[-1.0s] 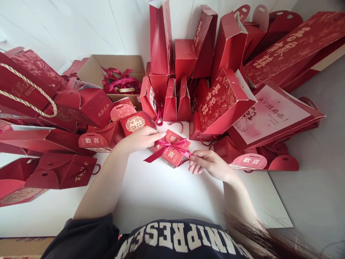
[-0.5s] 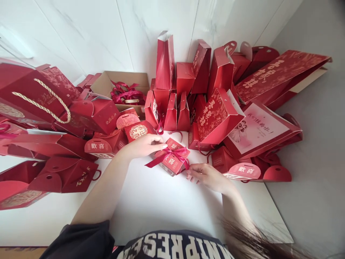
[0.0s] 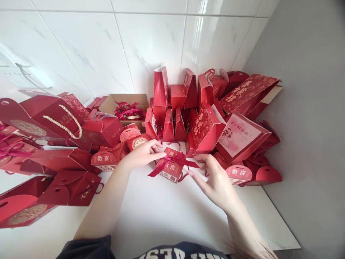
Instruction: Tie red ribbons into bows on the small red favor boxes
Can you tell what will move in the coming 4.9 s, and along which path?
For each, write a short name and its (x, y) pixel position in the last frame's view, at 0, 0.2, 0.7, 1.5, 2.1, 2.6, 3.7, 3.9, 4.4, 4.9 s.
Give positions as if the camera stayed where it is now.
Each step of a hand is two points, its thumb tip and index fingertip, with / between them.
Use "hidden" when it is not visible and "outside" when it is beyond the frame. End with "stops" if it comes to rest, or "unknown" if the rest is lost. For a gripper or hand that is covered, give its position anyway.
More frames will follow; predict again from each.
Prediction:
small red favor box with ribbon bow: (171, 165) (172, 163) (175, 145) (171, 124) (164, 131) (164, 134) (170, 158) (170, 158) (171, 159) (174, 157)
left hand: (166, 154)/(163, 150) (171, 156)/(162, 158) (151, 131)/(151, 139) (167, 152)/(166, 160) (156, 142)/(152, 157) (160, 139)/(160, 152) (165, 158)/(158, 165) (165, 158)/(154, 163) (162, 166)/(154, 172) (167, 158)/(160, 164)
right hand: (190, 172)/(195, 160) (175, 179)/(185, 146) (176, 163)/(198, 131) (169, 143)/(201, 107) (169, 148)/(184, 114) (170, 149)/(181, 118) (176, 155)/(176, 156) (176, 155)/(176, 156) (176, 155)/(176, 156) (183, 147)/(185, 154)

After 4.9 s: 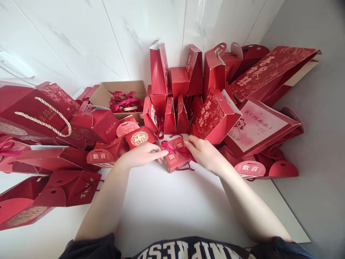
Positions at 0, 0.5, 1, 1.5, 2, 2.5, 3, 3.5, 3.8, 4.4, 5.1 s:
left hand: (169, 155)/(161, 161) (169, 155)/(163, 163) (166, 154)/(162, 164) (167, 156)/(164, 165) (167, 155)/(164, 163) (168, 157)/(164, 162) (166, 156)/(164, 162) (162, 163)/(155, 166) (174, 151)/(173, 152) (174, 155)/(173, 157) (164, 156)/(155, 160)
right hand: (186, 141)/(189, 149) (182, 144)/(186, 151) (180, 143)/(190, 151) (180, 142)/(190, 149) (180, 147)/(184, 152) (180, 147)/(185, 150) (181, 142)/(190, 150) (179, 149)/(188, 157) (177, 150)/(187, 155) (179, 149)/(186, 155) (178, 150)/(183, 156)

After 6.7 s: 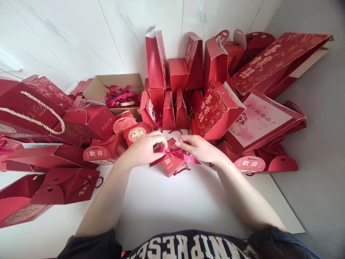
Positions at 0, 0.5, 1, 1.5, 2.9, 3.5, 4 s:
left hand: (165, 152)/(166, 150) (171, 147)/(155, 153) (162, 148)/(152, 152) (172, 147)/(159, 156) (173, 152)/(164, 158) (172, 155)/(161, 160) (173, 155)/(161, 160)

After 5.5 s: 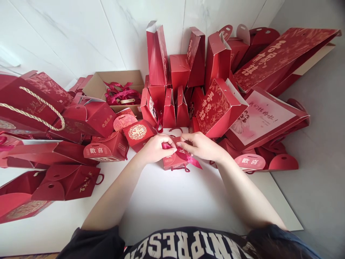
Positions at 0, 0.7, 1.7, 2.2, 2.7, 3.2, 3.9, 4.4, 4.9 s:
small red favor box with ribbon bow: (175, 153) (175, 154) (178, 156) (175, 157) (173, 158) stops
left hand: (176, 149)/(175, 151) (171, 155)/(171, 148) (173, 152)/(164, 155) (170, 166)/(162, 156) (170, 161)/(157, 156) (168, 162)/(154, 157) (167, 162)/(153, 157) (179, 157)/(156, 157) (177, 157)/(155, 157)
right hand: (179, 144)/(187, 149) (180, 145)/(184, 148) (179, 151)/(188, 150) (180, 150)/(188, 155) (181, 151)/(191, 154) (181, 151)/(190, 155) (181, 152)/(189, 156) (178, 143)/(180, 156) (178, 140)/(177, 148)

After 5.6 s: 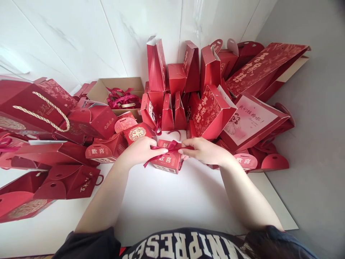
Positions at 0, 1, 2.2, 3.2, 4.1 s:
small red favor box with ribbon bow: (168, 155) (166, 155) (165, 157) (164, 156) (156, 129)
left hand: (167, 151)/(149, 154) (165, 151)/(151, 156) (168, 151)/(153, 158) (155, 170)/(159, 140) (147, 144)/(141, 109)
right hand: (180, 151)/(186, 159) (153, 177)/(146, 168) (186, 157)/(192, 166) (172, 173)/(169, 135) (189, 137)/(190, 142)

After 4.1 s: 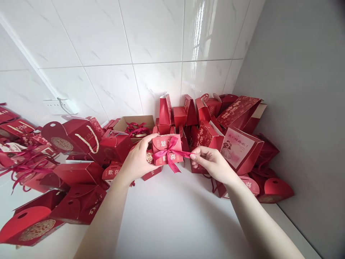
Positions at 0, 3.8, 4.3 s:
right hand: (192, 155)/(193, 161) (159, 209)/(155, 210) unknown

